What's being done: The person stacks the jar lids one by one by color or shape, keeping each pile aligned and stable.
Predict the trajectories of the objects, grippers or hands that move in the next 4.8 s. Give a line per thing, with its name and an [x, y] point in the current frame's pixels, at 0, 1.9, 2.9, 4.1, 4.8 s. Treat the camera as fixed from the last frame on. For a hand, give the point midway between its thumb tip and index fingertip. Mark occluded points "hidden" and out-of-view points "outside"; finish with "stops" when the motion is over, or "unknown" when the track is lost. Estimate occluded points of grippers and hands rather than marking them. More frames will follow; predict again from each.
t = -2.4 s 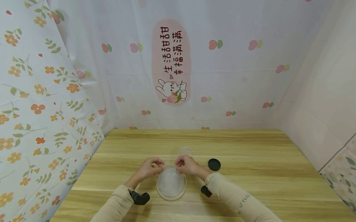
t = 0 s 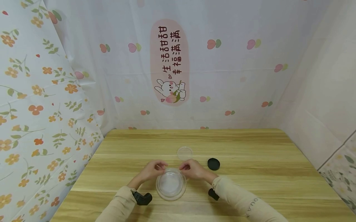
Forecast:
clear plastic lid: [185, 153] [185, 153] [179, 156] [177, 153] [173, 165]
left hand: [168, 170] [180, 153] [176, 156] [172, 149] [169, 161]
right hand: [182, 172] [193, 151] [188, 154] [183, 149] [180, 161]

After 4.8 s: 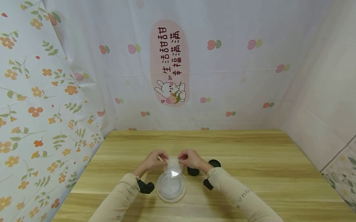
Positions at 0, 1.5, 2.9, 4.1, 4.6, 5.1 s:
clear plastic lid: [173, 167] [171, 181] [171, 185] stops
left hand: [169, 163] [167, 178] [183, 169] [223, 181] stops
right hand: [180, 162] [177, 178] [202, 170] [231, 180] [231, 184] [230, 184]

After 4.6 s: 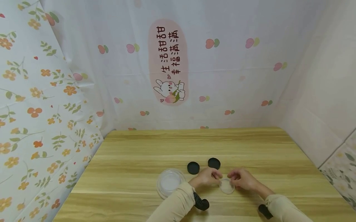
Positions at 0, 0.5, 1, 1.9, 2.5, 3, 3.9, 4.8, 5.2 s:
small clear plastic lid: [227, 186] [226, 185] [225, 183] [214, 169] [195, 167] [183, 170] [170, 178] stops
left hand: [224, 182] [223, 182] [223, 178] [213, 165] [194, 162] [181, 166] [168, 175] [168, 177] [169, 173]
right hand: [231, 181] [230, 182] [230, 179] [219, 166] [201, 162] [189, 166] [177, 175] stops

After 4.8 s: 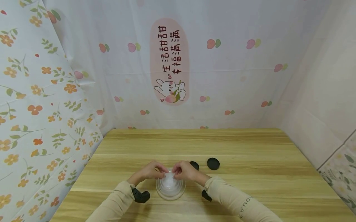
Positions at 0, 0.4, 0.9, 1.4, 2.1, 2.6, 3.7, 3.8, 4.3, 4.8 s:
left hand: [167, 176] [168, 173] [174, 166] [189, 164] [208, 159] [214, 161] [215, 166] [215, 166] [215, 164] [208, 158]
right hand: [175, 176] [175, 175] [186, 168] [204, 165] [220, 158] [221, 159] [221, 163] [220, 163] [221, 160] [215, 155]

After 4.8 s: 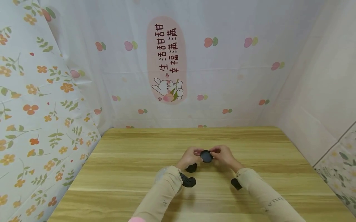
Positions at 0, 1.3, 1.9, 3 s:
black jar lid: [206, 157] [192, 159] [191, 163] [191, 164]
left hand: [206, 156] [190, 159] [189, 163] [189, 164]
right hand: [212, 153] [198, 157] [197, 160] [196, 162]

